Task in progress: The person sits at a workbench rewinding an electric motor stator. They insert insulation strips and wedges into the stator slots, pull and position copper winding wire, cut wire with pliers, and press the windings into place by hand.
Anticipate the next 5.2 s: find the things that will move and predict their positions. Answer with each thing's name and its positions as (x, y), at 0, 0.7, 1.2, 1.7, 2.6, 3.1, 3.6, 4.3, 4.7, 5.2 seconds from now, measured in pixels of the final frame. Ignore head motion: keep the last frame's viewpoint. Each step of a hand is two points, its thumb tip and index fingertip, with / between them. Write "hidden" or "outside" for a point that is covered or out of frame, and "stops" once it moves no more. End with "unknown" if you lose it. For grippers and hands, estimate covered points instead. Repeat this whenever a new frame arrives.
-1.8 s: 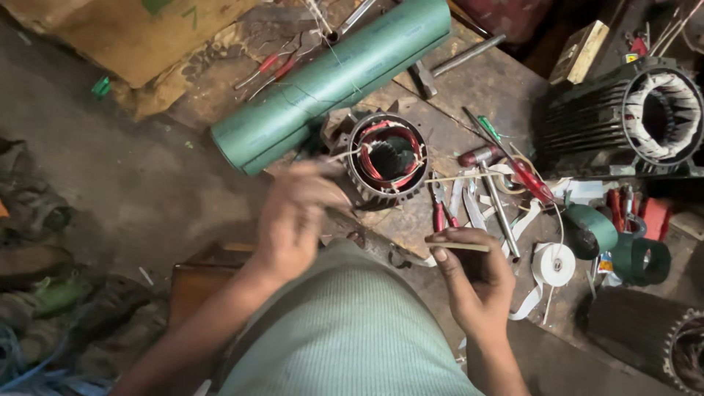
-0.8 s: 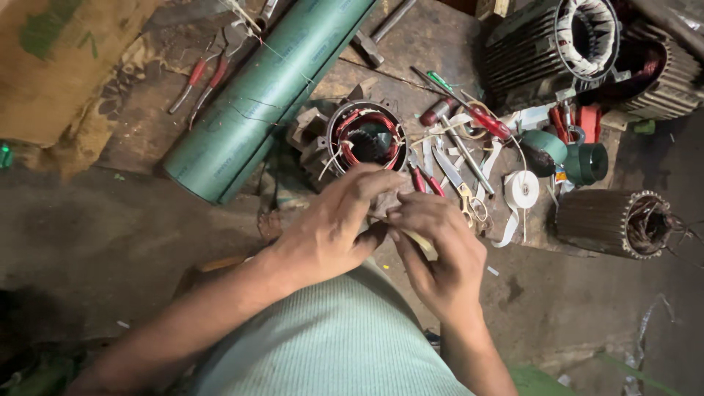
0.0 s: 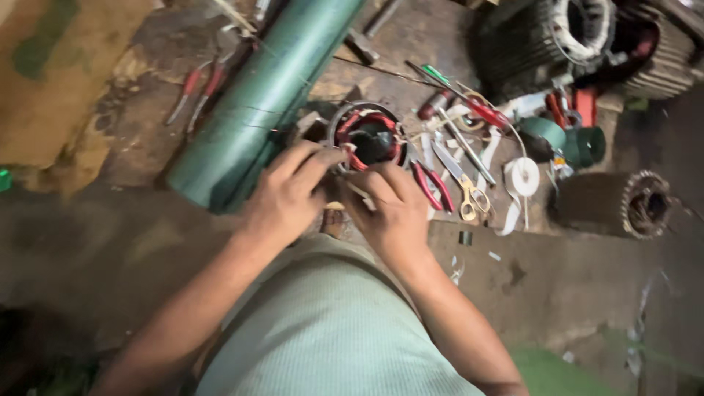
dark flat scraping knife: hidden hidden hidden (466, 152) (391, 208) (337, 219) (333, 250) (347, 203) (331, 208) (322, 223)
sleeved copper lead wire: (342, 154) (348, 160) (346, 174) (334, 193) (352, 204) (329, 216) (330, 219) (326, 195) (326, 194) (324, 202)
left hand: (324, 184)/(340, 157) (336, 168)/(328, 162) (328, 186)/(324, 181) (317, 255)/(298, 238) (335, 253)/(330, 250) (306, 265)/(311, 263) (304, 262)/(317, 263) (301, 233)/(328, 228) (291, 263)/(298, 247) (298, 264)/(299, 251)
right hand: (341, 187)/(350, 176) (417, 206)/(435, 187) (429, 176)/(440, 167) (457, 151)/(462, 139) (404, 226)/(401, 217) (350, 230)/(340, 210) (348, 254)/(342, 243) (358, 219)/(360, 206) (345, 235)/(337, 212) (339, 226)/(334, 210)

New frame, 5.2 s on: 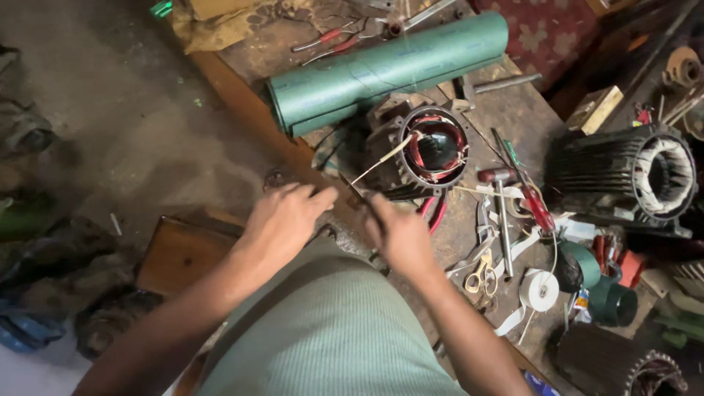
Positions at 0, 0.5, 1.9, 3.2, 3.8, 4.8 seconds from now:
dark flat scraping knife: (357, 194) (353, 205) (352, 206) (346, 197) (398, 176) (406, 162)
sleeved copper lead wire: (384, 158) (388, 156) (389, 153) (384, 151) (396, 142) (387, 153)
left hand: (320, 209)/(328, 200) (336, 210)/(335, 210) (329, 205)/(334, 199) (314, 200)/(322, 185) (323, 200)/(343, 187) (339, 198)/(339, 196)
right hand: (369, 206)/(374, 190) (364, 217)/(366, 194) (362, 213)/(363, 194) (366, 206)/(371, 196) (390, 190)/(400, 176) (391, 187)/(395, 177)

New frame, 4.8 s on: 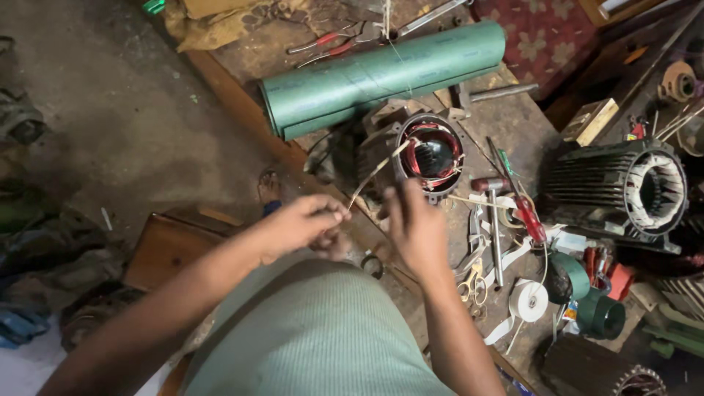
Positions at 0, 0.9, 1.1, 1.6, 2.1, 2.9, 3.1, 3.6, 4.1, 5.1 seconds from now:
dark flat scraping knife: (398, 178) (349, 200) (382, 186) (335, 203) (332, 207) (366, 183) (336, 201) (336, 213) (372, 173) (346, 194)
left hand: (330, 212)/(330, 209) (309, 213)/(316, 200) (330, 204)/(334, 197) (305, 215)/(318, 205) (298, 209)/(316, 195) (300, 211)/(314, 203) (300, 218)/(314, 206) (313, 217)/(315, 207) (306, 215)/(320, 207) (317, 219)/(329, 206)
right hand: (382, 202)/(386, 193) (356, 219)/(361, 206) (375, 206)/(379, 189) (357, 222)/(361, 203) (345, 214)/(352, 198) (361, 209)/(367, 202) (353, 220)/(359, 201) (343, 218)/(350, 203) (359, 204)/(370, 199) (359, 214)/(372, 208)

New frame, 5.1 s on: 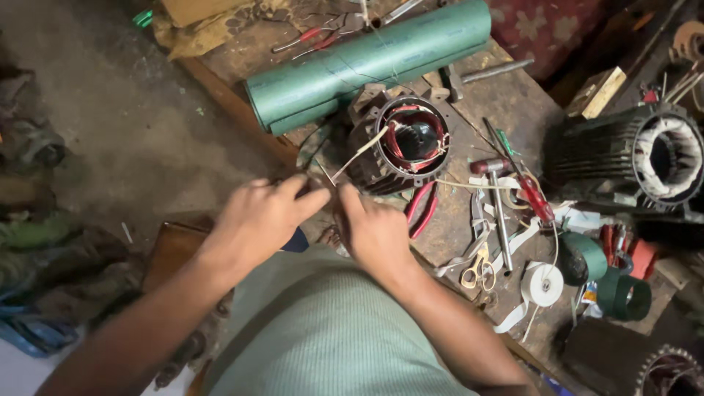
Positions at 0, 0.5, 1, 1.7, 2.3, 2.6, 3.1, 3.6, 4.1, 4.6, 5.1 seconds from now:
small motor stator with red windings: (408, 139) (408, 139) (408, 139) (396, 150) (415, 132) stops
dark flat scraping knife: (331, 181) (315, 198) (422, 214) (468, 98) (474, 214) (460, 263) (435, 196) (358, 207) (365, 184) (378, 179) (363, 206)
sleeved copper lead wire: (364, 148) (358, 152) (413, 70) stops
sleeved copper lead wire: hidden hidden hidden hidden hidden hidden (400, 153) (391, 163) (385, 160) (390, 158) (394, 160)
left hand: (303, 208)/(314, 194) (283, 197)/(296, 188) (269, 159)/(274, 155) (360, 171)/(351, 121) (420, 58)/(434, 85) (351, 188)/(352, 171) (357, 173)/(365, 165) (338, 213)/(336, 212) (330, 215)/(325, 217) (318, 224)/(329, 201) (345, 228)/(346, 211)
right hand: (347, 201)/(358, 193) (331, 220)/(337, 209) (414, 240)/(419, 225) (456, 105)/(446, 103) (469, 214)/(476, 208) (447, 263)/(438, 261) (426, 213)/(432, 215) (368, 224)/(372, 210) (367, 212)/(369, 202) (373, 202)/(384, 201) (357, 217)/(361, 206)

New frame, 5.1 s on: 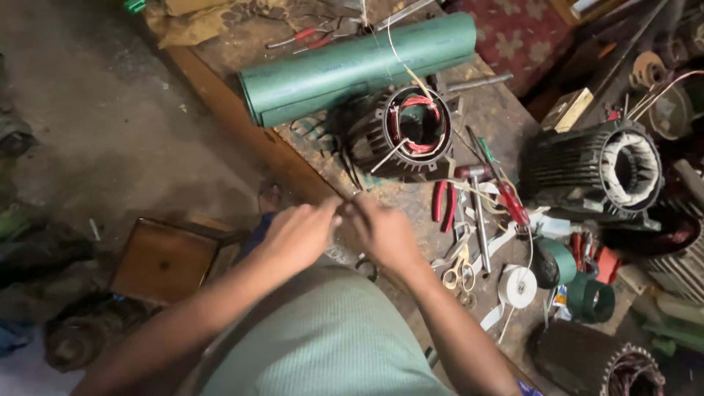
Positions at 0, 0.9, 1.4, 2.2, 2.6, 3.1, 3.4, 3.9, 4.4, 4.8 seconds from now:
dark flat scraping knife: (354, 201) (356, 188) (381, 172) (363, 191) (356, 187) (361, 188) (396, 181) (359, 181) (361, 186) (330, 215)
sleeved copper lead wire: (386, 158) (370, 166) (384, 157) (382, 162) (376, 159) (382, 158) (365, 153) (371, 159) (367, 156) (370, 167)
left hand: (336, 222)/(337, 206) (305, 218)/(323, 199) (312, 221)/(321, 204) (326, 213)/(330, 205) (306, 216)/(319, 200) (313, 221)/(320, 207) (325, 194)/(327, 185) (308, 217)/(320, 200) (308, 198)/(312, 184) (306, 219)/(309, 211)
right hand: (348, 212)/(353, 201) (351, 209)/(359, 202) (376, 194)/(387, 196) (361, 213)/(367, 203) (357, 206)/(364, 203) (358, 206)/(365, 202) (383, 198)/(390, 195) (355, 203)/(358, 201) (367, 209)/(372, 196) (341, 224)/(345, 207)

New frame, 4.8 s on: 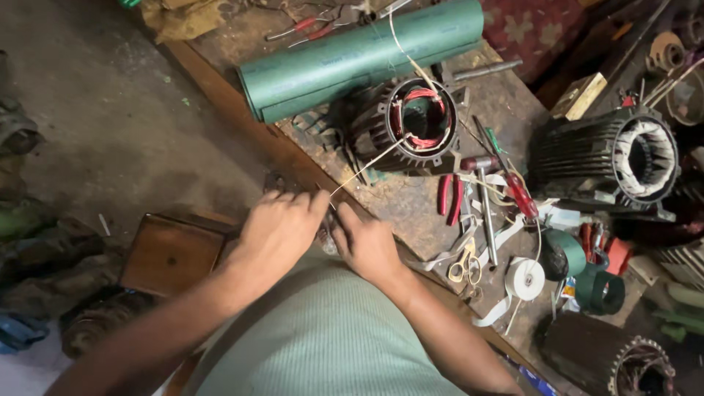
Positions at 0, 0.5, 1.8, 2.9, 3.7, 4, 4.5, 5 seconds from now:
dark flat scraping knife: (333, 210) (370, 167) (362, 170) (349, 200) (333, 201) (342, 198) (335, 200) (432, 213)
sleeved copper lead wire: (373, 162) (382, 150) (375, 154) (380, 155) (372, 161) (377, 156) (370, 160) (371, 172)
left hand: (309, 215)/(312, 207) (300, 206)/(321, 189) (316, 219)/(319, 205) (325, 207)/(329, 203) (315, 214)/(315, 205) (312, 203)/(324, 188) (299, 209)/(305, 202) (348, 75)/(352, 83)
right hand: (345, 220)/(348, 202) (362, 193)/(373, 191) (357, 194)/(365, 192) (353, 213)/(359, 204) (334, 215)/(342, 202) (351, 205)/(361, 197) (340, 210)/(350, 207) (424, 222)/(443, 216)

